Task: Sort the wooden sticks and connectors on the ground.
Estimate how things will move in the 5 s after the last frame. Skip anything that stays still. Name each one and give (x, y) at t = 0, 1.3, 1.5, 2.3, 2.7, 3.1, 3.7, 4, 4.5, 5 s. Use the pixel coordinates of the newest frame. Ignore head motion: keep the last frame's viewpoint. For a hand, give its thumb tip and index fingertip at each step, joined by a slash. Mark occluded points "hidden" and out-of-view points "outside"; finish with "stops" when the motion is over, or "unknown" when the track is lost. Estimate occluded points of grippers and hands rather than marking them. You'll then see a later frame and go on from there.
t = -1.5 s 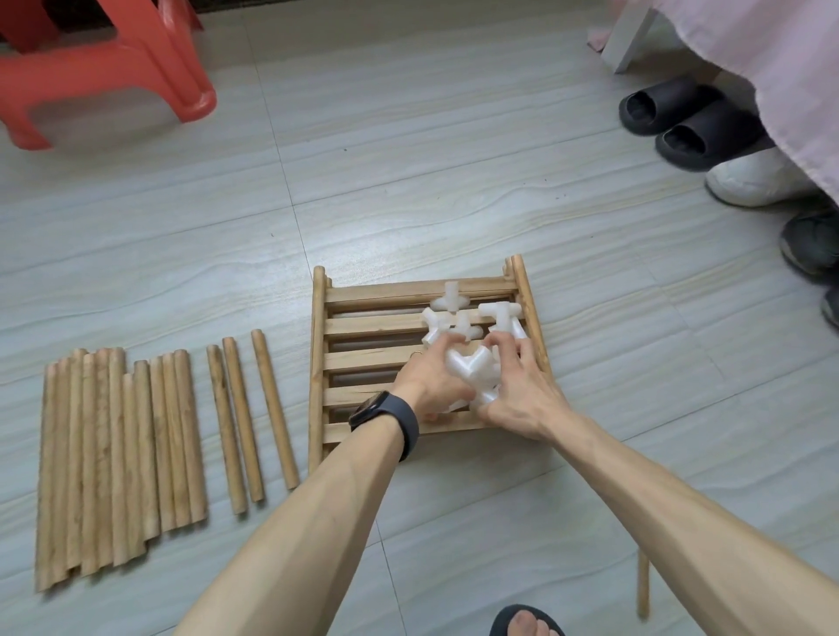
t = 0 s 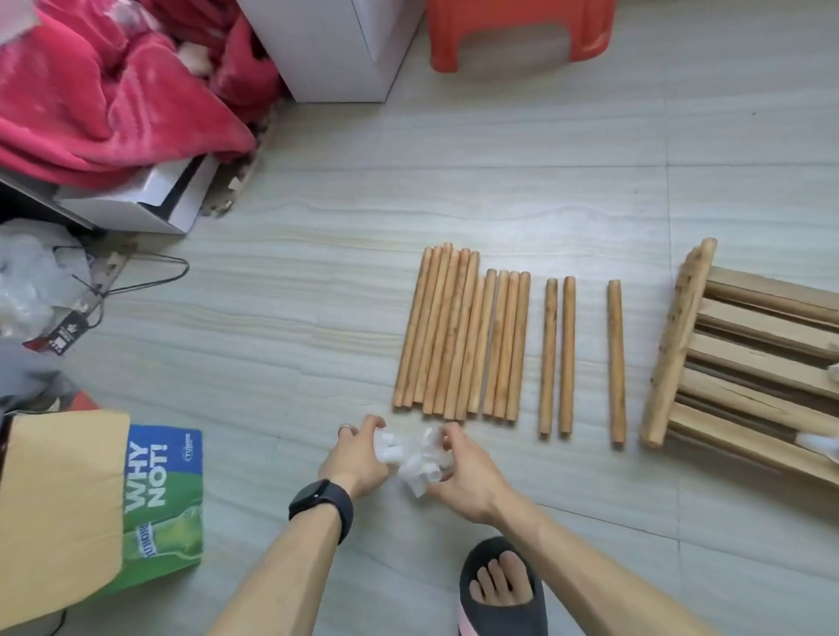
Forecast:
bunch of white plastic connectors: (416, 459) (423, 460) (423, 460) (423, 460) (423, 460) (423, 460) (431, 481) (425, 487) (422, 446) (422, 446)
white plastic connector: (818, 446) (818, 446) (818, 446) (802, 425) (659, 346) (356, 405) (393, 431) hidden hidden hidden
pair of white plastic connectors: outside outside outside outside outside (503, 462) (477, 470) (454, 467) hidden hidden
left hand: (376, 463)/(385, 427) (738, 384)/(783, 324) outside (826, 443)/(830, 412) (687, 361)/(681, 348) (381, 395)/(367, 389) (449, 460)/(413, 411) (432, 450)/(409, 406) (676, 342)/(665, 278) outside
right hand: (429, 483)/(431, 445) outside outside outside (828, 409)/outside (496, 484)/(494, 451) (473, 497)/(488, 439) (465, 495)/(462, 439) (776, 378)/(765, 360) outside

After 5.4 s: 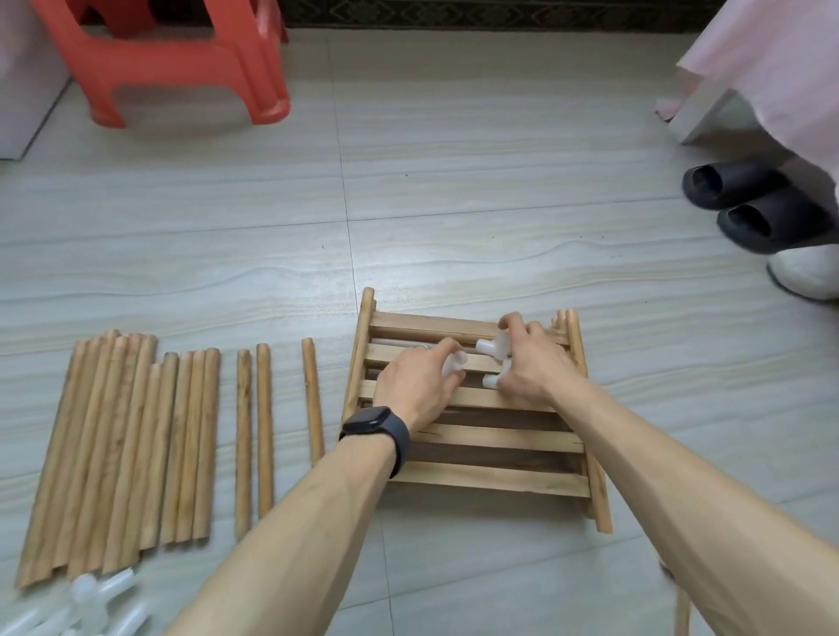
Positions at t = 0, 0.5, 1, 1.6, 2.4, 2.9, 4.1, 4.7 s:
slatted wooden panel: (472, 399) (472, 399) (472, 399) (472, 399) (472, 399) (466, 397) (444, 347) (465, 398)
slatted wooden panel: hidden hidden hidden hidden hidden (467, 410) (446, 356) (461, 408)
slatted wooden panel: hidden hidden hidden hidden hidden (471, 423) (737, 467) (737, 467)
white plastic connector: (454, 363) (360, 355) (22, 517) outside hidden hidden hidden hidden
pair of white plastic connectors: (497, 359) (504, 356) (169, 560) (106, 603) hidden hidden hidden hidden
left hand: (461, 364)/(457, 349) (370, 355)/(368, 347) (24, 519)/(33, 499) outside (231, 449)/(231, 418) (364, 426)/(346, 401) (327, 369)/(330, 361) (357, 417)/(357, 410)
right hand: (491, 383)/(502, 327) (506, 344)/(516, 342) (165, 550)/(181, 546) outside/(140, 614) (307, 457)/(305, 447) (571, 453)/(583, 455) (565, 429)/(576, 434) (580, 472)/(586, 468)

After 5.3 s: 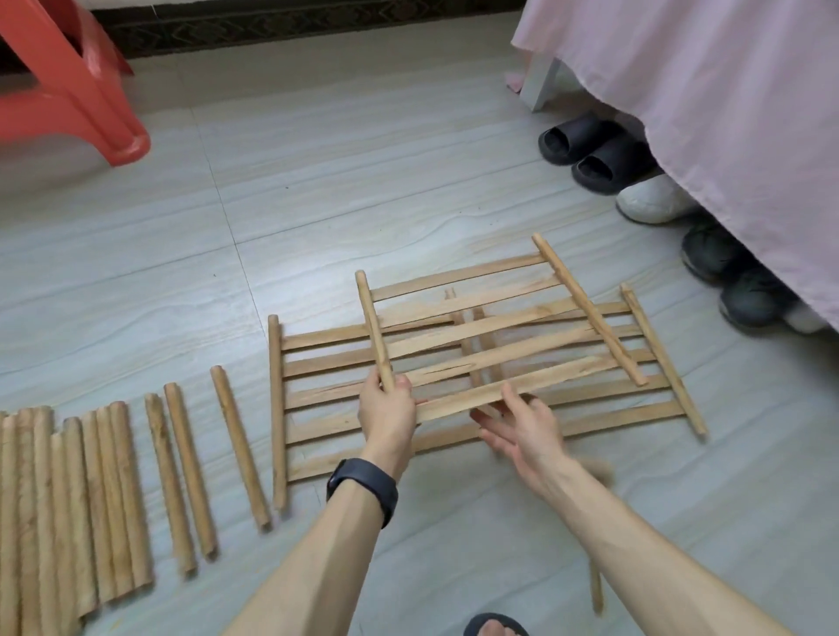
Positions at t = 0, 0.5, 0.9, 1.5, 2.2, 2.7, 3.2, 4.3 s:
slatted wooden panel: (482, 327) (594, 353) (600, 366) (595, 357) (583, 357) (580, 345) (568, 341) (568, 341)
slatted wooden panel: (380, 386) (380, 386) (380, 386) (380, 386) (380, 386) (380, 386) (380, 400) (335, 438)
wooden stick: (241, 447) (241, 447) (241, 447) (241, 447) (241, 447) (241, 447) (241, 447) (196, 438)
wooden stick: (191, 469) (191, 469) (191, 469) (191, 469) (191, 469) (191, 469) (191, 469) (158, 455)
wooden stick: (170, 483) (170, 483) (170, 483) (170, 483) (170, 483) (170, 483) (170, 483) (143, 464)
left hand: (396, 375)/(387, 365) (367, 442)/(350, 407) (355, 477)/(347, 421) (349, 484)/(348, 421) (345, 486)/(348, 422) (344, 486)/(347, 423) (312, 501)/(328, 477) (182, 521)/(199, 481)
right hand: (501, 385)/(495, 394) (601, 403)/(590, 401) (604, 424)/(607, 424) (614, 399)/(609, 405) (588, 413)/(590, 412) (578, 401)/(598, 408) (419, 485)/(406, 451) (373, 494)/(370, 475)

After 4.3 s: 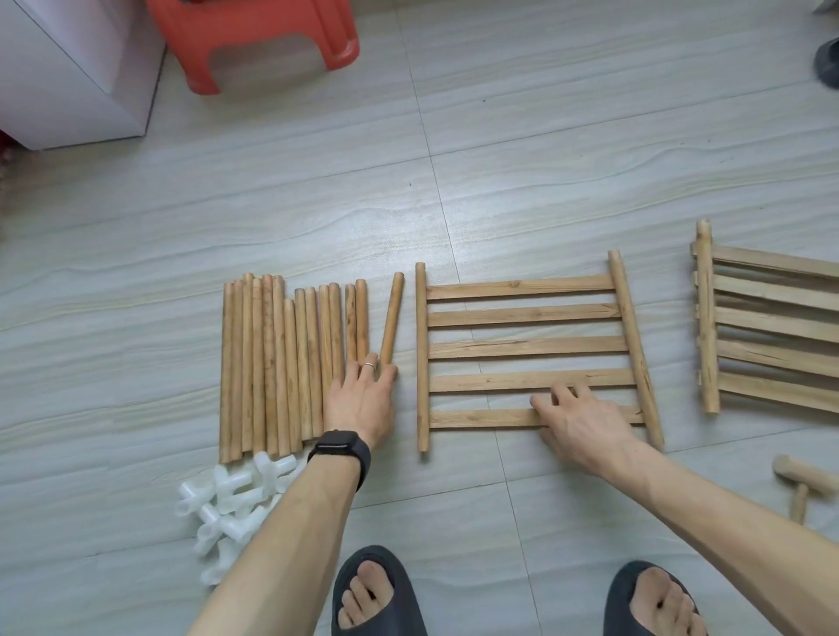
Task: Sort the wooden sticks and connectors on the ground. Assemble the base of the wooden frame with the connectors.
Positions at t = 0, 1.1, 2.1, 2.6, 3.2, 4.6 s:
wooden stick: (391, 328) (364, 331) stops
white three-way connector: hidden hidden (405, 371) (420, 394) (421, 418) (437, 458)
left hand: (378, 392)/(390, 365) (314, 479)/(288, 456) (396, 360)/(402, 369) (425, 382)/(427, 385) (421, 415)/(411, 403) (438, 461)/(438, 450)
right hand: (545, 420)/(541, 402) (407, 446)/(399, 409) (422, 352)/(420, 359) (437, 376)/(434, 396) (425, 416)/(433, 415) (472, 418)/(456, 405)

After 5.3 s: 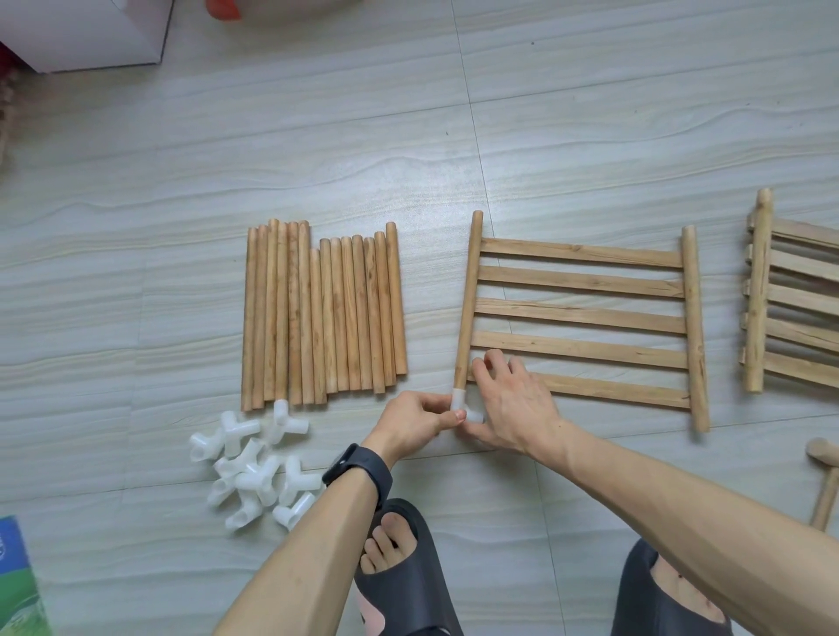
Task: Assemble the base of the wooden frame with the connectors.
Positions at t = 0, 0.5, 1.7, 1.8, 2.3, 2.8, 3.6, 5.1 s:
slatted wooden panel: (581, 316) (582, 317) (567, 356) (567, 356) (567, 356) (567, 356) (572, 364) (585, 369)
white three-way connector: (463, 408) (478, 479) stops
white three-way connector: hidden hidden (466, 289) (478, 284) (475, 283) (470, 279) (473, 259) (468, 272)
left hand: (465, 411)/(464, 402) (411, 383)/(405, 408) (469, 281)/(459, 272) (483, 282)/(472, 269) (474, 277)/(470, 279) (460, 280)/(458, 263) (458, 298)/(444, 277) (470, 303)/(467, 258)
right hand: (457, 418)/(480, 372) (457, 415)/(480, 371) (495, 270)/(476, 299) (493, 273)/(481, 288) (489, 285)/(484, 277) (481, 269)/(479, 267) (480, 254)/(476, 245) (477, 259)/(474, 257)

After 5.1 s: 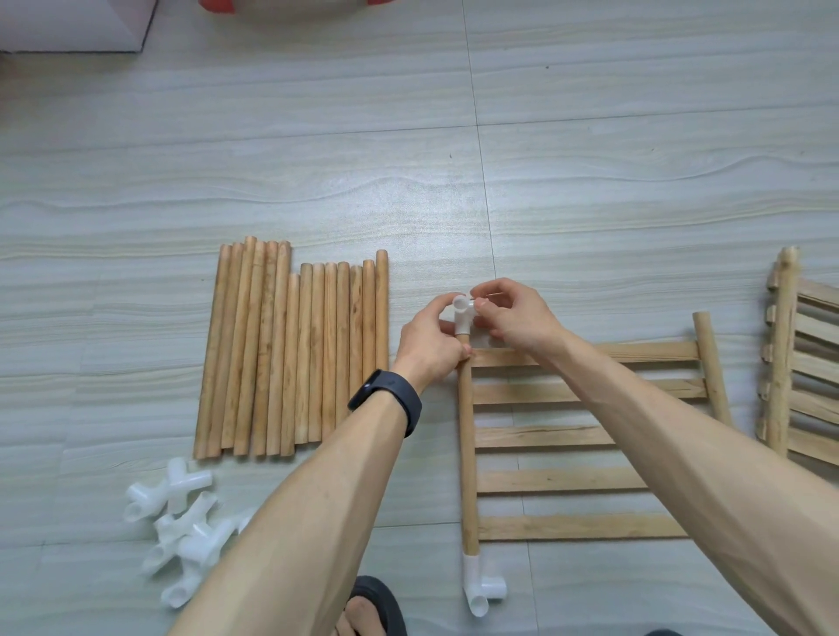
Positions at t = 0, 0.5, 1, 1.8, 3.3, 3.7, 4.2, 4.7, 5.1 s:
white three-way connector: hidden hidden hidden hidden (150, 494) (238, 436) (556, 285) (566, 311) (608, 304)
left hand: (465, 350)/(465, 299) (469, 345)/(474, 301) (473, 339)/(484, 292) (455, 339)/(457, 298) (183, 510)/(188, 480) (258, 440)/(241, 419) (555, 304)/(541, 276) (557, 305)/(554, 311) (564, 337)/(563, 329)
right hand: (475, 300)/(472, 297) (484, 306)/(481, 299) (487, 306)/(489, 296) (499, 377)/(514, 326) (426, 487)/(435, 415) (416, 502)/(425, 439) (576, 278)/(548, 293) (582, 310)/(574, 309) (626, 298)/(607, 314)

